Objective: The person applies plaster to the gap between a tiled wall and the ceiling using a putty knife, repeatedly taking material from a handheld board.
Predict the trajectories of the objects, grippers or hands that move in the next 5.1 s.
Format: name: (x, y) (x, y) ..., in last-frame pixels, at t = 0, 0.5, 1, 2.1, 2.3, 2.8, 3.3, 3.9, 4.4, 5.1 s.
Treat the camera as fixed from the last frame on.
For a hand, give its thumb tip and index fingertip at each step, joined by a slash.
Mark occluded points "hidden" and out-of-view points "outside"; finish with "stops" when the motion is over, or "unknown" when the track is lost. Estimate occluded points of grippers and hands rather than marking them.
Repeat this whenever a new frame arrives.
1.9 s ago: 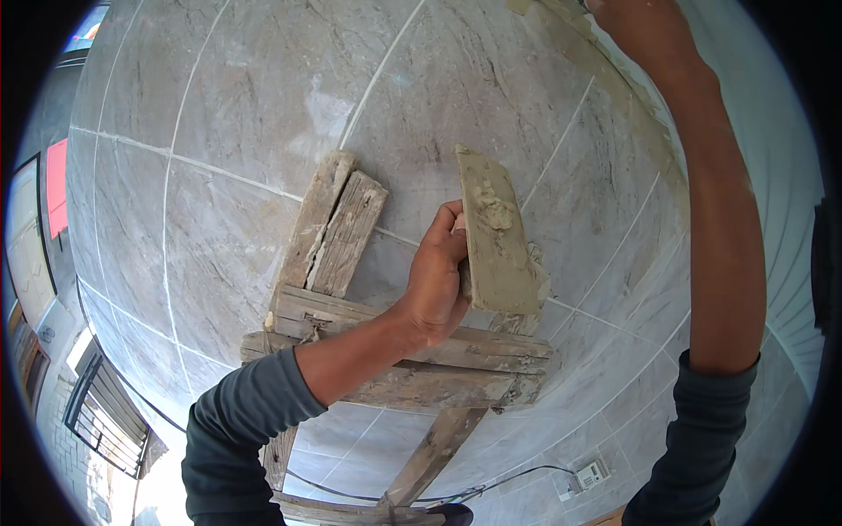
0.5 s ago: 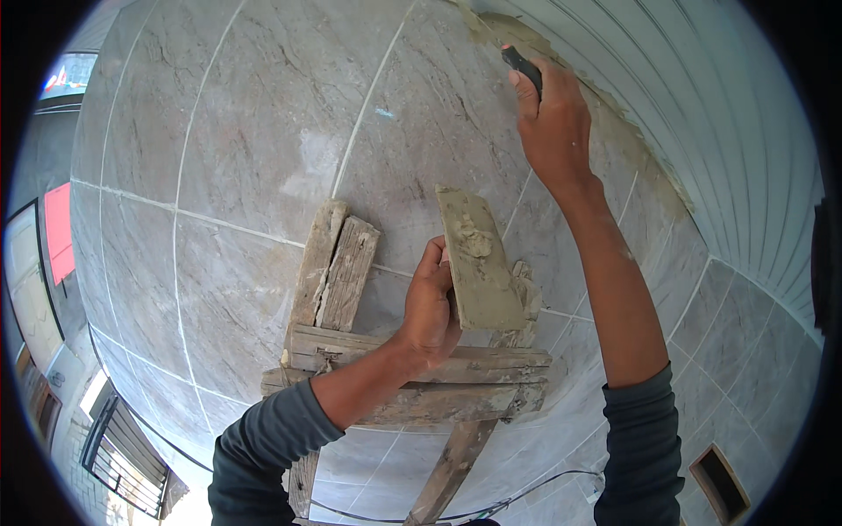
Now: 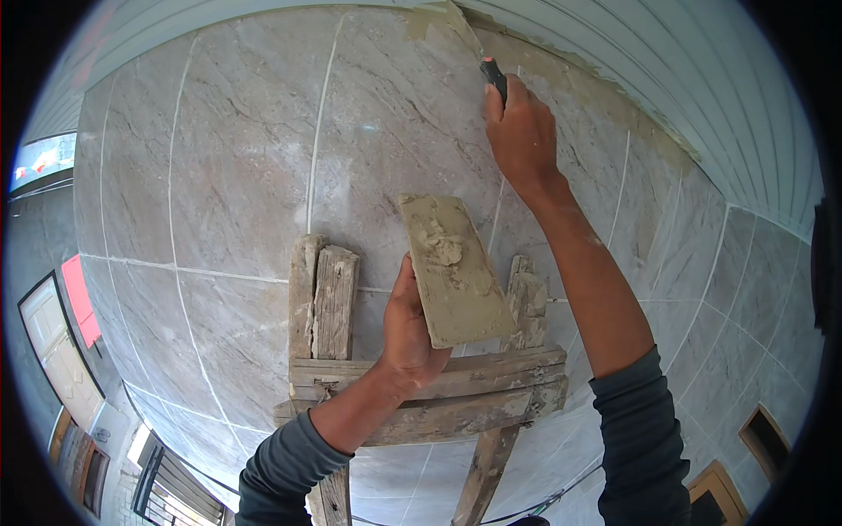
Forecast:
rectangular plaster-covered trowel board: (454, 271) (450, 276) hidden (447, 290) (439, 281) (430, 271) (430, 272) (431, 269) stops
putty knife with black and red handle: (487, 62) (589, 111) (592, 125) (544, 263) (531, 301) (596, 181) (512, 68) (464, 81) (421, 7) (410, 38)
left hand: (431, 273)/(445, 240) (419, 280)/(447, 257) unknown
right hand: (490, 90)/(507, 89) (590, 137)/(597, 135) (600, 155)/(611, 139) (592, 260)/(568, 282) (571, 299)/(553, 321) (615, 221)/(620, 197) (527, 106)/(525, 82) (491, 117)/(488, 87) (446, 0)/outside (436, 62)/(453, 50)

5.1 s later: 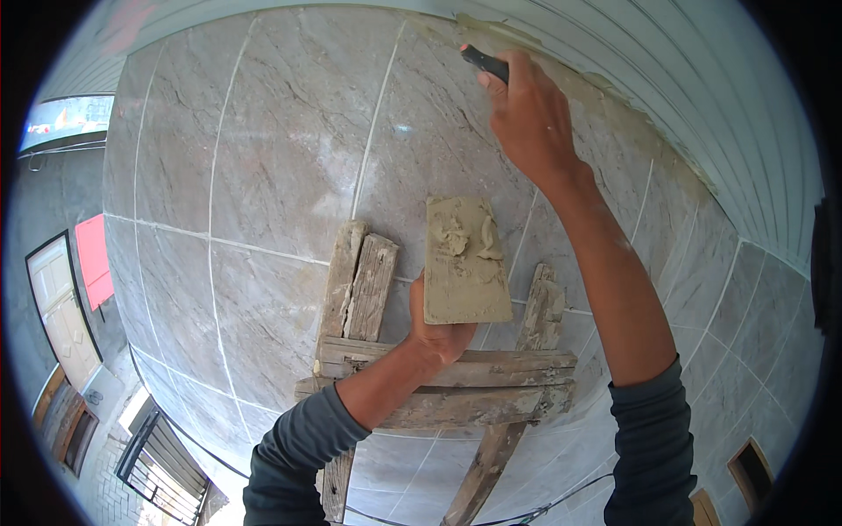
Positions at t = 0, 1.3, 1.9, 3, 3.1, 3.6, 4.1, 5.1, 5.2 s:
putty knife with black and red handle: (467, 51) (631, 152) (591, 113) (595, 91) (597, 77) (622, 68) (483, 54) (605, 223) (587, 247)
left hand: (448, 263)/(470, 245) (414, 273)/(450, 252) (421, 271)/(455, 254) (434, 274)/(464, 259) (439, 274)/(469, 259) (446, 267)/(471, 250) (437, 269)/(465, 255) (437, 269)/(465, 258) (447, 266)/(478, 260)
right hand: (489, 77)/(504, 68) (624, 176)/(631, 181) (599, 143)/(606, 137) (615, 115)/(623, 102) (627, 90)/(638, 86) (643, 84)/(657, 85) (487, 85)/(507, 83) (617, 249)/(609, 246) (607, 275)/(587, 275)

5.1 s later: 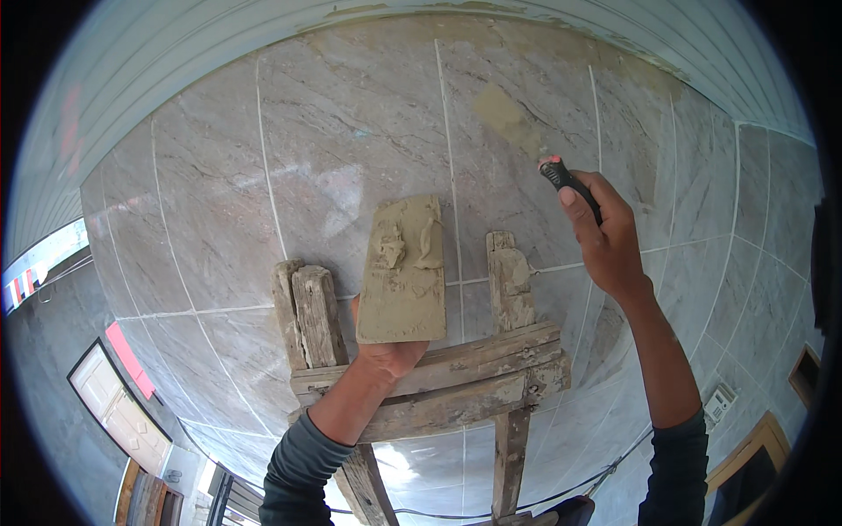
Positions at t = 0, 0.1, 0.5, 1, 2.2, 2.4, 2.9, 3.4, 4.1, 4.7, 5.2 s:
rectangular plaster-covered trowel board: (403, 271) (402, 270) (393, 279) (397, 271) (410, 281) (433, 287) (446, 285) (454, 299) (470, 301) (461, 302) (463, 305)
putty knife with black and red handle: (546, 163) (522, 203) (474, 260) (549, 286) (525, 324) (536, 272) (687, 163) (711, 133) (692, 122) (700, 131) (708, 91)
left hand: (365, 283)/(407, 256) (369, 279)/(414, 256) (393, 275)/(426, 263) (386, 276)/(421, 264) (388, 301)/(392, 243) (394, 296)/(414, 249) (422, 277)/(436, 255) (429, 291)/(437, 256) (450, 298)/(457, 261) (447, 289)/(450, 262) (447, 288)/(450, 264)
right hand: (568, 191)/(566, 188) (554, 230)/(540, 234) (514, 270)/(506, 308) (581, 299)/(556, 318) (557, 359)/(550, 330) (564, 309)/(563, 277) (688, 193)/(699, 185) (711, 150)/(716, 141) (690, 136)/(693, 123) (708, 149)/(706, 132) (719, 102)/(714, 90)

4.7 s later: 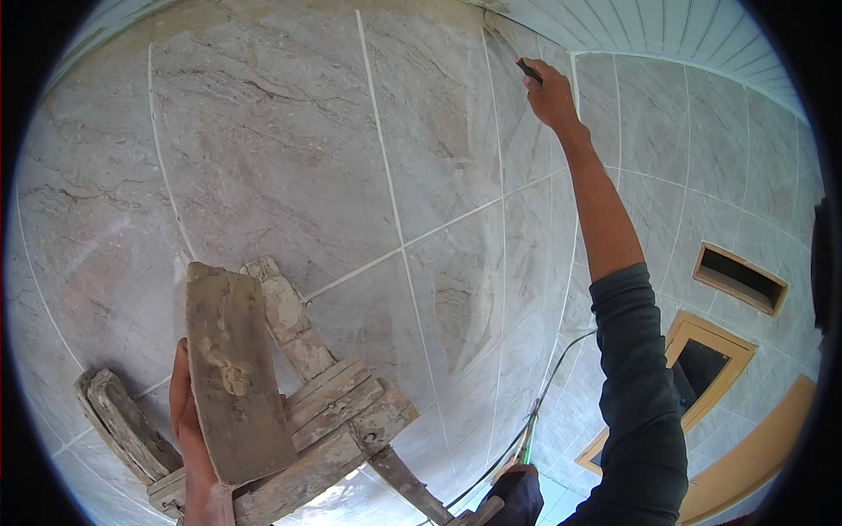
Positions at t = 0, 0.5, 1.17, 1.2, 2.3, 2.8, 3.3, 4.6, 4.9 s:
putty knife with black and red handle: (518, 62) (528, 18) (528, 30) (528, 29) (530, 47) (522, 38) (535, 48) (529, 34) (511, 37)
left hand: (208, 367)/(209, 323) (205, 368)/(210, 327) (194, 367)/(205, 339) (193, 368)/(205, 341) (193, 377)/(200, 336) (194, 369)/(202, 332) (192, 369)/(200, 332) (195, 360)/(208, 335) (198, 369)/(216, 348)
right hand: (530, 78)/(526, 61) (544, 27)/(536, 16) (539, 44)/(535, 31) (540, 39)/(536, 27) (537, 60)/(536, 48) (525, 50)/(526, 39) (545, 61)/(541, 49) (539, 46)/(534, 33) (515, 50)/(515, 38)

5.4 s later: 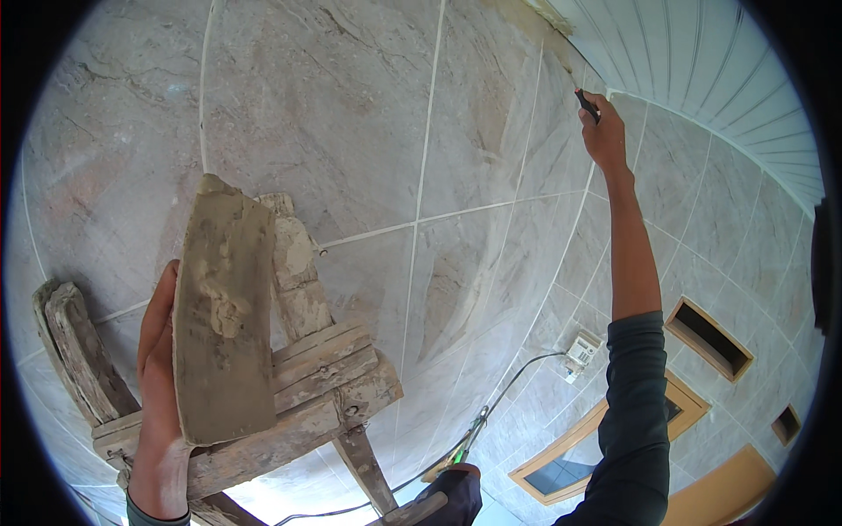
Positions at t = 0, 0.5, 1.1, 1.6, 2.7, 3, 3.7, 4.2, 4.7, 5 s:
rectangular plaster-covered trowel board: (226, 312) (228, 307) (228, 311) (214, 321) (165, 330) (162, 304) (215, 356) (194, 325) (226, 327) (249, 323)
putty knife with black and red handle: (579, 92) (580, 67) (563, 82) (387, 277) (352, 345) (422, 412) (379, 366) (331, 422) (482, 190) (578, 105)
left hand: (178, 300)/(197, 260) (178, 292)/(197, 257) (183, 294)/(198, 255) (174, 315)/(225, 288) (152, 312)/(205, 303) (128, 326)/(158, 274) (157, 377)/(176, 263) (158, 330)/(164, 295) (181, 332)/(206, 316) (200, 324)/(230, 310)
right hand: (584, 112)/(586, 96) (584, 81)/(586, 68) (571, 108)/(576, 92) (471, 327)/(412, 280) (408, 390)/(390, 361) (492, 461)/(467, 406) (472, 391)/(399, 366) (421, 437)/(355, 421) (550, 242)/(487, 214) (586, 126)/(574, 116)

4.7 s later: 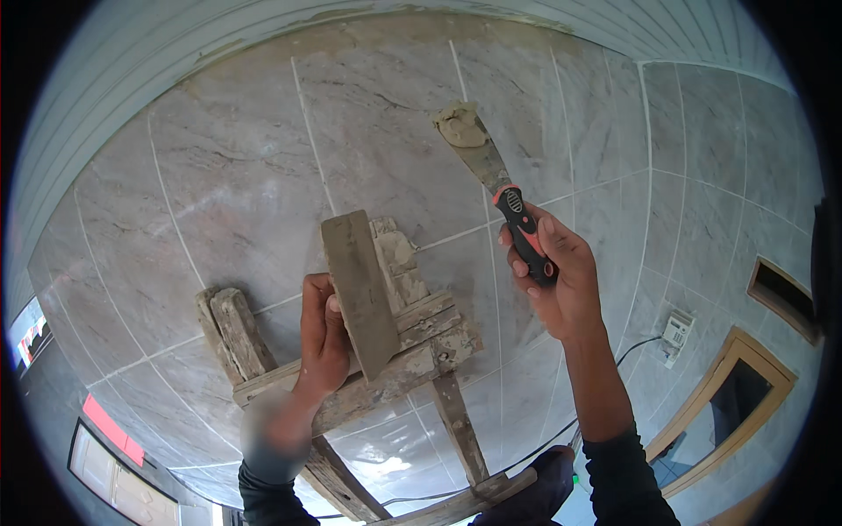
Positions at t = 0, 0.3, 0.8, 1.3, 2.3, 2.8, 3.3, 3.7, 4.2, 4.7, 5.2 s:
rectangular plaster-covered trowel board: (360, 292) (375, 288) (381, 288) (374, 301) (377, 309) (385, 296) (387, 300) (388, 296) stops
putty knife with black and red handle: (503, 191) (591, 98) (587, 64) (608, 89) (602, 35) (596, 55) (567, 66) (553, 64) (592, 84) (598, 39) (584, 61)
left hand: (332, 294)/(348, 288) (346, 287)/(363, 283) (352, 284)/(366, 295) (337, 311)/(338, 295) (355, 321)/(347, 288) (354, 295)/(368, 306) (358, 306)/(366, 305) (359, 290)/(372, 304) (361, 296)/(371, 307) (363, 295)/(376, 306) (362, 292)/(375, 302)
right hand: (551, 214)/(514, 205) (602, 115)/(593, 108) (591, 80)/(595, 68) (610, 102)/(612, 91) (624, 35)/(615, 39) (610, 63)/(601, 63) (568, 83)/(573, 71) (557, 85)/(559, 70) (612, 98)/(596, 89) (618, 47)/(603, 45) (606, 76)/(589, 68)

